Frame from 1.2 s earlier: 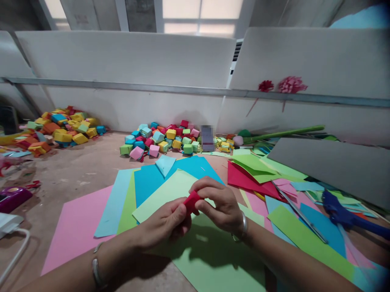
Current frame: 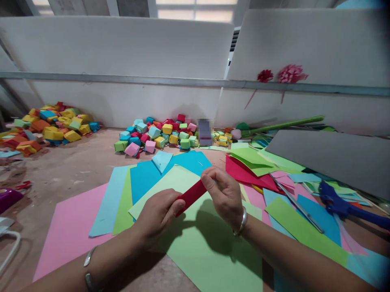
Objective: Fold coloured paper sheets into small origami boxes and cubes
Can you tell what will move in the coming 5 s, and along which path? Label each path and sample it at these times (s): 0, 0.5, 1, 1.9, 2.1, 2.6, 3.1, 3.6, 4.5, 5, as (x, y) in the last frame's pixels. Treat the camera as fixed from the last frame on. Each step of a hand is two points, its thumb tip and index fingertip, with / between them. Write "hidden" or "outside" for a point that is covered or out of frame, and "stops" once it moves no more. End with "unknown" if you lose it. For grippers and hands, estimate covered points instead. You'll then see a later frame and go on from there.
folded red origami paper: (192, 195) (190, 188) (187, 193) (184, 208) (186, 203) (184, 200) (186, 205) (183, 206) (181, 230) (179, 215)
left hand: (184, 199)/(184, 211) (174, 187)/(169, 205) (186, 205)/(185, 199) (184, 200)/(183, 200) (187, 207)/(183, 208) (178, 199)/(179, 202) (178, 206)/(181, 205) (177, 212)/(180, 211) (177, 199)/(175, 205) (178, 189)/(172, 189)
right hand: (204, 176)/(206, 187) (208, 167)/(206, 176) (203, 175)/(200, 183) (192, 198)/(193, 204) (191, 199)/(193, 207) (188, 205)/(192, 189) (189, 207)/(184, 205) (187, 210)/(182, 205) (183, 201)/(182, 207) (192, 196)/(193, 200)

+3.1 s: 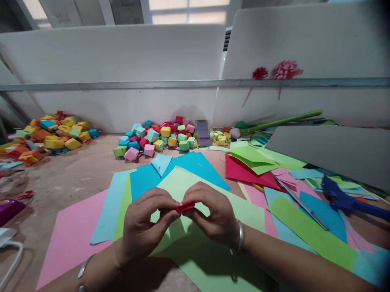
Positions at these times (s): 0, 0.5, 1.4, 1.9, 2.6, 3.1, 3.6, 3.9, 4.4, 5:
folded red origami paper: (185, 208) (181, 209) (180, 233) (178, 218) (177, 183) (184, 188) (188, 196) (182, 202) (182, 203) (183, 197)
left hand: (177, 209)/(179, 209) (175, 215)/(178, 214) (175, 202)/(173, 209) (176, 192)/(171, 192) (172, 192)/(175, 201) (176, 199)/(185, 191) (180, 203)/(189, 198) (181, 197)/(185, 202) (181, 203)/(181, 203) (177, 196)/(179, 189)
right hand: (187, 210)/(182, 208) (185, 213)/(180, 209) (182, 205)/(181, 210) (191, 198)/(192, 202) (192, 192)/(188, 190) (193, 182)/(194, 185) (199, 181)/(205, 188) (196, 185)/(202, 191) (183, 198)/(190, 205) (191, 190)/(194, 197)

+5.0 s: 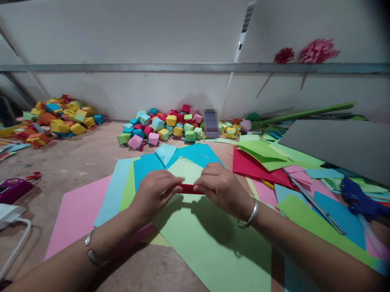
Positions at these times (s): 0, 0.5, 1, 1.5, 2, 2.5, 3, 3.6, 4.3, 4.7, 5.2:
folded red origami paper: (188, 189) (191, 195) (189, 185) (188, 189) (188, 191) (185, 195) (189, 192) (181, 197) (183, 192) (186, 199) (183, 199)
left hand: (181, 187)/(183, 180) (180, 192)/(182, 196) (183, 192)/(179, 199) (187, 196)/(185, 205) (179, 198)/(177, 202) (178, 203)/(178, 212) (177, 203)/(176, 213) (186, 221)/(168, 212) (172, 193)/(177, 182) (179, 205)/(179, 208) (169, 196)/(177, 199)
right hand: (196, 182)/(199, 190) (202, 185)/(203, 185) (204, 177)/(199, 173) (201, 177)/(201, 180) (201, 185)/(201, 185) (191, 192)/(187, 191) (211, 185)/(210, 193) (195, 195)/(193, 195) (197, 185)/(197, 171) (185, 199)/(185, 199) (193, 195)/(197, 198)

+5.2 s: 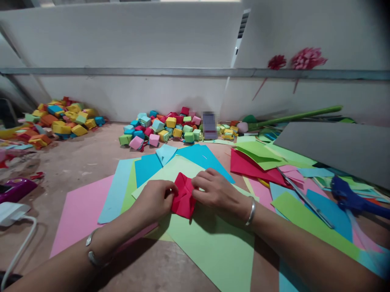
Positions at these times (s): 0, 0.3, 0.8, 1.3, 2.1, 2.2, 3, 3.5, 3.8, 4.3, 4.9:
folded red origami paper: (183, 196) (188, 197) (190, 196) (190, 191) (194, 193) (194, 194) (193, 194) (193, 196) (191, 201) (195, 183) (175, 179)
left hand: (170, 194)/(178, 197) (173, 197)/(176, 199) (185, 205)/(181, 204) (186, 204)/(179, 208) (185, 195)/(186, 190) (184, 194)/(185, 190) (184, 191)/(185, 184) (184, 194)/(186, 180) (178, 197)/(183, 199) (181, 175)/(181, 174) (182, 183)/(183, 172)
right hand: (193, 192)/(196, 196) (201, 200)/(204, 202) (197, 221)/(198, 203) (198, 206)/(198, 206) (204, 193)/(205, 198) (205, 193)/(206, 198) (206, 194)/(205, 196) (205, 193)/(201, 180) (202, 196)/(202, 198) (209, 187)/(208, 188) (185, 194)/(182, 186)

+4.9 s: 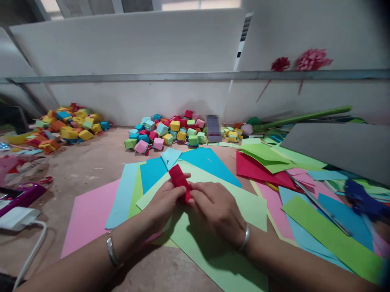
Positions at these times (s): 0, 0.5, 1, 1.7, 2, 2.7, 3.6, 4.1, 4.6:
folded red origami paper: (181, 183) (190, 201) (198, 181) (200, 173) (199, 174) (199, 171) (196, 171) (196, 173) (195, 177)
left hand: (188, 187)/(189, 176) (184, 222)/(196, 216) (189, 178)/(192, 180) (182, 176)/(176, 177) (190, 191)/(189, 184) (181, 178)/(177, 180) (177, 177)/(177, 176) (181, 178)/(180, 182) (181, 179)/(174, 183)
right hand: (192, 199)/(189, 190) (199, 193)/(200, 198) (213, 164)/(218, 172) (216, 164)/(218, 171) (217, 165)/(218, 169) (219, 165)/(219, 166) (215, 166)/(214, 166) (215, 167)/(215, 173) (214, 168)/(216, 178)

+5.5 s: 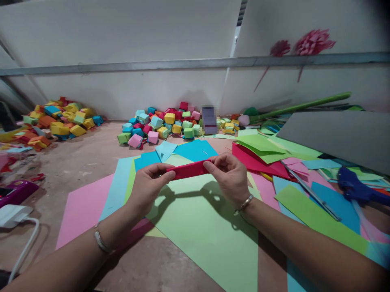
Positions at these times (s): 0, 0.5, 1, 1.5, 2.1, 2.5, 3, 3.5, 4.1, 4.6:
folded red origami paper: (190, 170) (189, 176) (187, 186) (187, 192) (190, 191) (191, 191) (193, 191) (190, 192) (186, 193) (184, 193)
left hand: (176, 172)/(173, 170) (176, 175)/(175, 177) (178, 180)/(176, 184) (178, 187)/(176, 191) (183, 190)/(184, 196) (184, 191)/(182, 198) (183, 191)/(182, 197) (201, 236)/(189, 196) (180, 229)/(178, 195) (169, 217)/(167, 192)
right hand: (206, 162)/(216, 169) (205, 165)/(203, 166) (200, 177)/(198, 180) (197, 182)/(193, 187) (200, 192)/(200, 195) (198, 201)/(197, 202) (210, 196)/(209, 200) (203, 199)/(202, 200) stops

